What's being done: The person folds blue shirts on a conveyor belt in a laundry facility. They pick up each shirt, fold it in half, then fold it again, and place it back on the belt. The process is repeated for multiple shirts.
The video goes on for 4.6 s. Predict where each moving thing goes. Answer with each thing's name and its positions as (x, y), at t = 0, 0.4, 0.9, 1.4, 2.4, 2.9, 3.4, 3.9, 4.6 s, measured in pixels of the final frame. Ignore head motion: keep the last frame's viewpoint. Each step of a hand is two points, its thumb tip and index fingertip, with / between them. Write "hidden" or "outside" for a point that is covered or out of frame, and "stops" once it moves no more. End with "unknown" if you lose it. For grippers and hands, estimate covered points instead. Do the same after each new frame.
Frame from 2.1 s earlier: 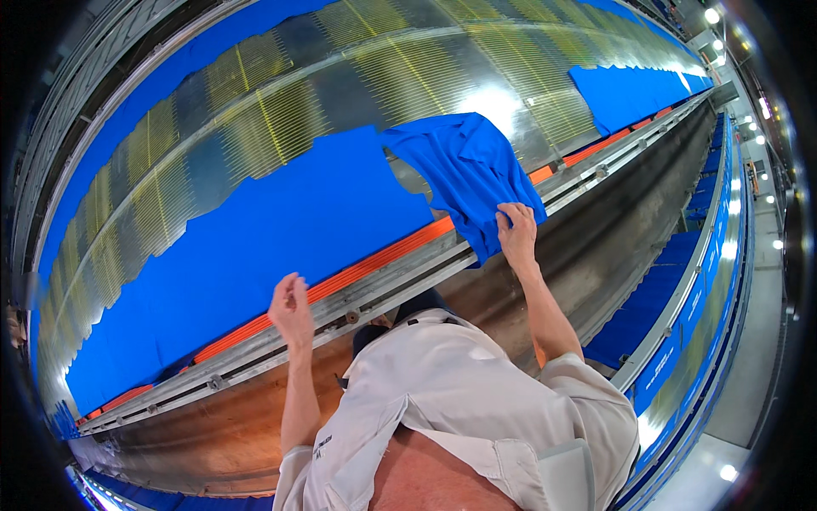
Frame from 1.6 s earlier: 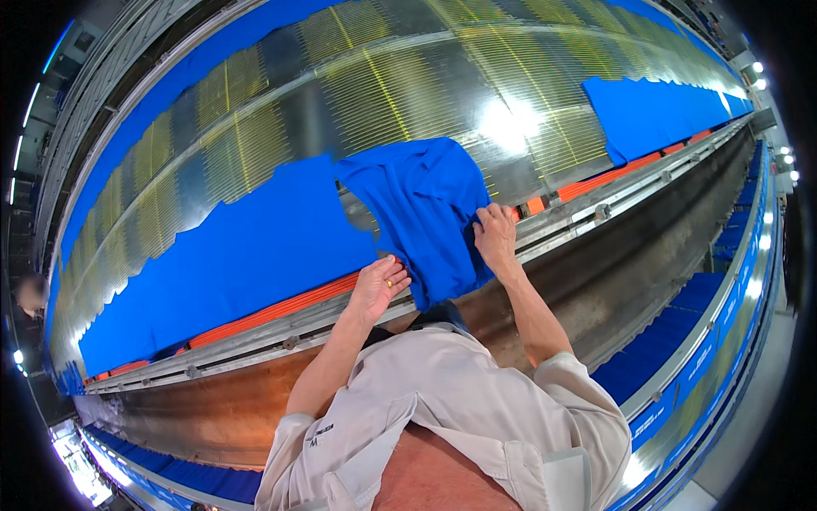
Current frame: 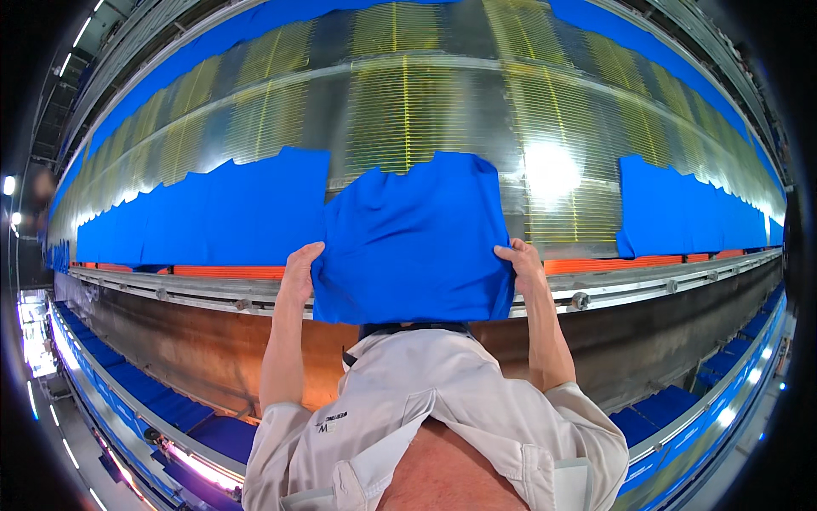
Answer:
blue shirt panel: (412, 240) (414, 236) (415, 242) (408, 235) (412, 212) (411, 214) (411, 218) stops
left hand: (319, 244)/(323, 243) (309, 230)/(311, 231) (323, 260)/(327, 260) (287, 203)/(292, 204) (315, 201)/(316, 203) (315, 206)/(315, 207) (315, 208)/(315, 210) (316, 213)/(316, 216) (316, 215)/(316, 217)
right hand: (500, 241)/(501, 241) (522, 238)/(522, 239) (518, 247)/(519, 249) (543, 192)/(543, 197) (524, 203)/(523, 205) (524, 211)/(523, 214) (522, 217)/(522, 219) (522, 223)/(520, 225) (521, 224)/(520, 225)

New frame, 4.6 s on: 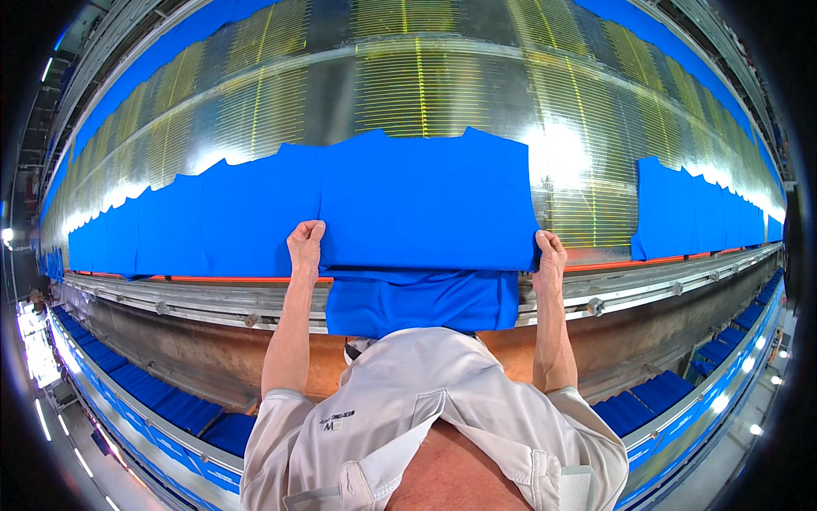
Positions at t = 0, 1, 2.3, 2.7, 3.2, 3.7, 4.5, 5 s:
blue shirt panel: (426, 230) (426, 229) (419, 228) (431, 234) (425, 240) (416, 271) (427, 218) (428, 208)
left hand: (322, 223)/(322, 224) (321, 226)/(316, 228) (328, 208)/(300, 188) (284, 332)/(279, 334) (347, 320)/(347, 323) (301, 356)/(302, 360) (359, 285)/(344, 280) (365, 279)/(341, 272)
right hand: (540, 233)/(537, 234) (533, 231)/(533, 234) (501, 184)/(519, 162) (528, 289)/(526, 289) (516, 306)/(522, 307) (569, 339)/(566, 342) (501, 283)/(515, 281) (498, 275)/(512, 268)

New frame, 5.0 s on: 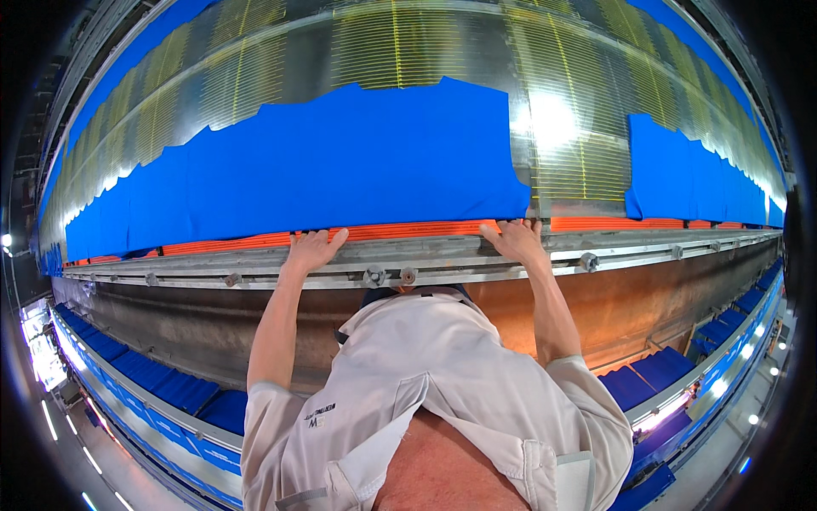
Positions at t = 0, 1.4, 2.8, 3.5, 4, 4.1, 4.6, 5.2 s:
blue shirt panel: (408, 161) (381, 158) hidden hidden hidden hidden hidden hidden
left hand: (346, 235)/(324, 231) (196, 306)/(234, 251) (251, 359)/(272, 360) (153, 359)/(160, 356) (166, 340)/(169, 343) (157, 337)/(159, 340) (116, 336)/(120, 336) (113, 324)/(116, 325)
right hand: (484, 228)/(500, 223) (418, 201)/(423, 195) (153, 318)/(155, 311) (123, 315)/(127, 310) (96, 298)/(98, 293) (95, 299)/(97, 294) (91, 303)/(93, 299) (77, 294)/(78, 291)

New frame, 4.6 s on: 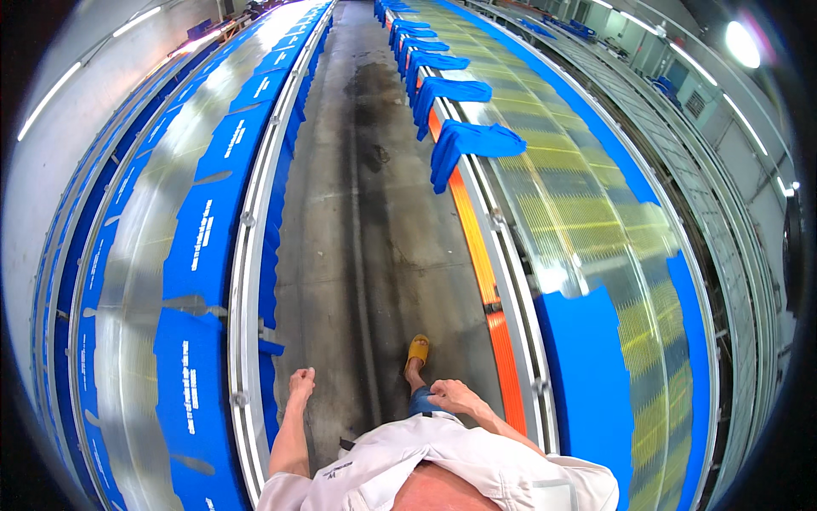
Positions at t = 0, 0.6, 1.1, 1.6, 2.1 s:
left hand: (311, 371)/(310, 374) (327, 322)/(326, 332) (313, 172)/(310, 182) (317, 164)/(316, 172) (327, 87)/(325, 92)
right hand: (430, 399)/(433, 392) (410, 211)/(414, 210) (411, 223)/(418, 229) (391, 121)/(394, 125) (385, 105)/(387, 108)

